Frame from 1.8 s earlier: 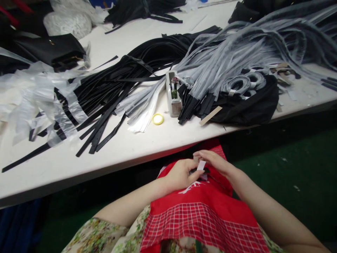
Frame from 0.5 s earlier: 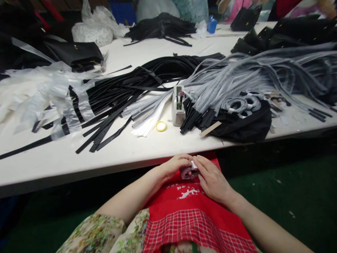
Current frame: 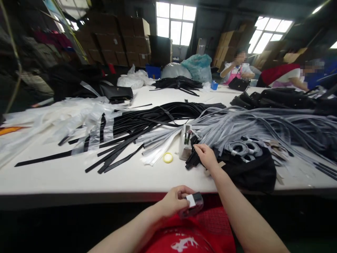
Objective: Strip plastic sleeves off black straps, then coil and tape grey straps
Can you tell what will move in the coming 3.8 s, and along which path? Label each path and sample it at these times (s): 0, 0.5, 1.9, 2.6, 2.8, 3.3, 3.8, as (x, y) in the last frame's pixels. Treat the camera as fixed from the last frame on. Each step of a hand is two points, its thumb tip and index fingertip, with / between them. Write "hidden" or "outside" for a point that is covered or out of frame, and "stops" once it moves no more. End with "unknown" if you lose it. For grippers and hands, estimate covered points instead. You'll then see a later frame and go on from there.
coiled grey strap: (193, 204) (185, 201) (207, 179) (254, 152) (255, 154) (256, 159) (256, 159)
white paper strip: (191, 201) (183, 198) (201, 188) hidden hidden hidden hidden
left hand: (191, 208)/(195, 197) (185, 202)/(187, 193) (195, 190)/(201, 180) (238, 179)/(234, 165) (237, 176)/(236, 174) (235, 190)/(238, 186) (207, 173)/(210, 168)
right hand: (195, 147)/(194, 149) (185, 155)/(189, 160) (206, 187)/(203, 177) (251, 159)/(252, 156) (261, 165)/(255, 157) (271, 188)/(258, 182) (225, 171)/(219, 161)

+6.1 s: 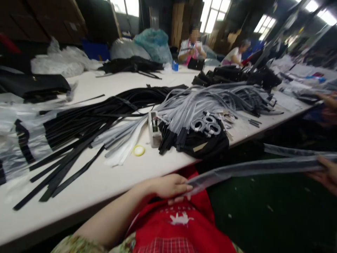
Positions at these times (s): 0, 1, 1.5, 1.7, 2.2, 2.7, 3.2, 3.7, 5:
grey sleeved strap: (253, 167) (183, 174) (211, 175) (204, 170) (211, 172) (212, 167) (201, 141) (203, 162) (184, 170)
left hand: (197, 190)/(187, 202) (179, 148)/(184, 149) (207, 183)/(199, 190) (207, 163)/(210, 176) (207, 165)/(206, 186) (211, 163)/(204, 181) (194, 123)/(205, 128) (203, 153)/(200, 170) (188, 154)/(188, 172)
right hand: (319, 153)/(296, 157) (179, 187)/(175, 198) (211, 175)/(212, 177) (200, 184)/(192, 175) (212, 171)/(210, 157) (218, 169)/(214, 169) (208, 167)/(203, 162) (207, 172)/(204, 166) (194, 165)/(185, 171)

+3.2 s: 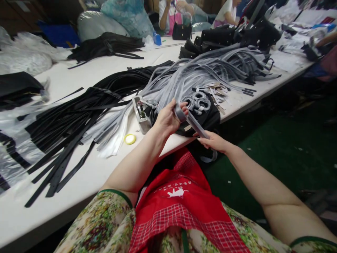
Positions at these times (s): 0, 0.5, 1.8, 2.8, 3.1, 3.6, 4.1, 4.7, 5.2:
grey sleeved strap: (185, 117) (190, 137) (172, 148) (168, 167) (166, 180) (164, 181) (166, 170) (167, 178) (165, 177)
tan and white paper strip: (190, 125) (190, 125) (190, 125) (190, 125) (190, 125) (190, 132) (191, 117) (170, 172) (170, 169)
left hand: (175, 99)/(186, 102) (188, 128)/(187, 145) (174, 133)/(175, 149) (166, 153)/(172, 154) (166, 166)/(171, 167) (163, 164)/(169, 168) (162, 160)/(170, 167) (159, 159)/(171, 165) (163, 161)/(172, 166)
right hand: (196, 141)/(192, 137) (196, 146)/(194, 142) (181, 142)/(175, 149) (166, 165)/(165, 164) (170, 161)/(169, 156) (190, 131)/(191, 131) (190, 119)/(188, 119) (176, 174)/(170, 176) (172, 174)/(169, 176)

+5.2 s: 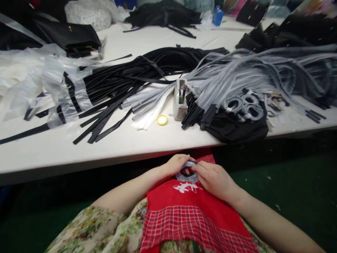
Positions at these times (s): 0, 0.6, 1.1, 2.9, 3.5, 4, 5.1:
grey sleeved strap: (187, 172) (194, 177) (195, 178) (189, 159) (183, 143) (183, 142) (194, 142)
tan and white paper strip: (198, 168) (198, 164) (199, 166) (187, 158) (183, 145) (183, 143) (190, 147)
left hand: (190, 156)/(195, 164) (197, 170)/(198, 175) (198, 171)/(196, 177) (190, 160)/(186, 155) (186, 148)/(182, 144) (185, 146)/(183, 141) (186, 147)/(192, 141)
right hand: (198, 173)/(192, 173) (195, 159)/(193, 164) (195, 164)/(193, 162) (180, 99)/(181, 106) (189, 130)/(189, 135) (184, 146)/(187, 152) (186, 145)/(184, 149)

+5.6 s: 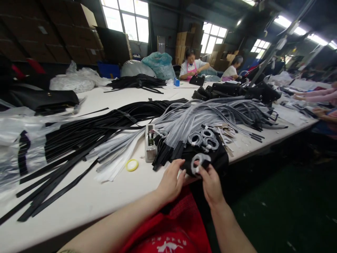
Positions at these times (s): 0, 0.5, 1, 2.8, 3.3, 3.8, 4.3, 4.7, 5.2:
grey sleeved strap: (200, 164) (198, 153) stops
grey sleeved strap: hidden hidden hidden (268, 213) (192, 212) (184, 192) (213, 195) (213, 197) (211, 204)
left hand: (186, 173)/(188, 163) (202, 177)/(196, 175) (184, 182)/(183, 175) outside (182, 216)/(180, 231) (175, 165)/(180, 170) (204, 195)/(197, 201) (210, 205)/(199, 211) (210, 214)/(201, 223)
right hand: (200, 167)/(198, 162) (194, 158)/(196, 159) (203, 149)/(203, 152) (274, 212)/(270, 205) (199, 208)/(192, 201) (181, 210)/(180, 226) (219, 191)/(222, 208) (213, 206)/(208, 191) (215, 197)/(209, 193)

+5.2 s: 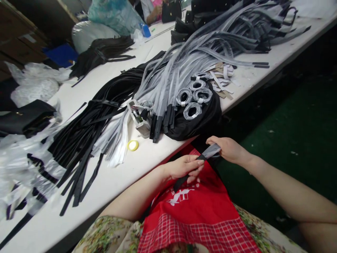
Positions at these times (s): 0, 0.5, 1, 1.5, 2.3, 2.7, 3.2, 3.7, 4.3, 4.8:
grey sleeved strap: (209, 153) (192, 155) (207, 151) (194, 141) (192, 142) (187, 132) (191, 138) (173, 129) (180, 136) (180, 134)
left hand: (205, 162)/(199, 170) (179, 122)/(186, 124) (202, 159)/(196, 164) (192, 137)/(200, 140) (194, 140)/(195, 144) (186, 137)/(199, 134) (177, 125)/(190, 149) (172, 115)/(177, 123) (170, 118)/(183, 136) (173, 141)/(179, 135)
right hand: (213, 145)/(207, 144) (189, 165)/(188, 174) (207, 156)/(208, 162) (189, 161)/(195, 169) (197, 155)/(194, 161) (182, 171)/(181, 175) (199, 141)/(199, 126) (189, 160)/(185, 166) (186, 143)/(184, 153) (190, 134)/(188, 138)

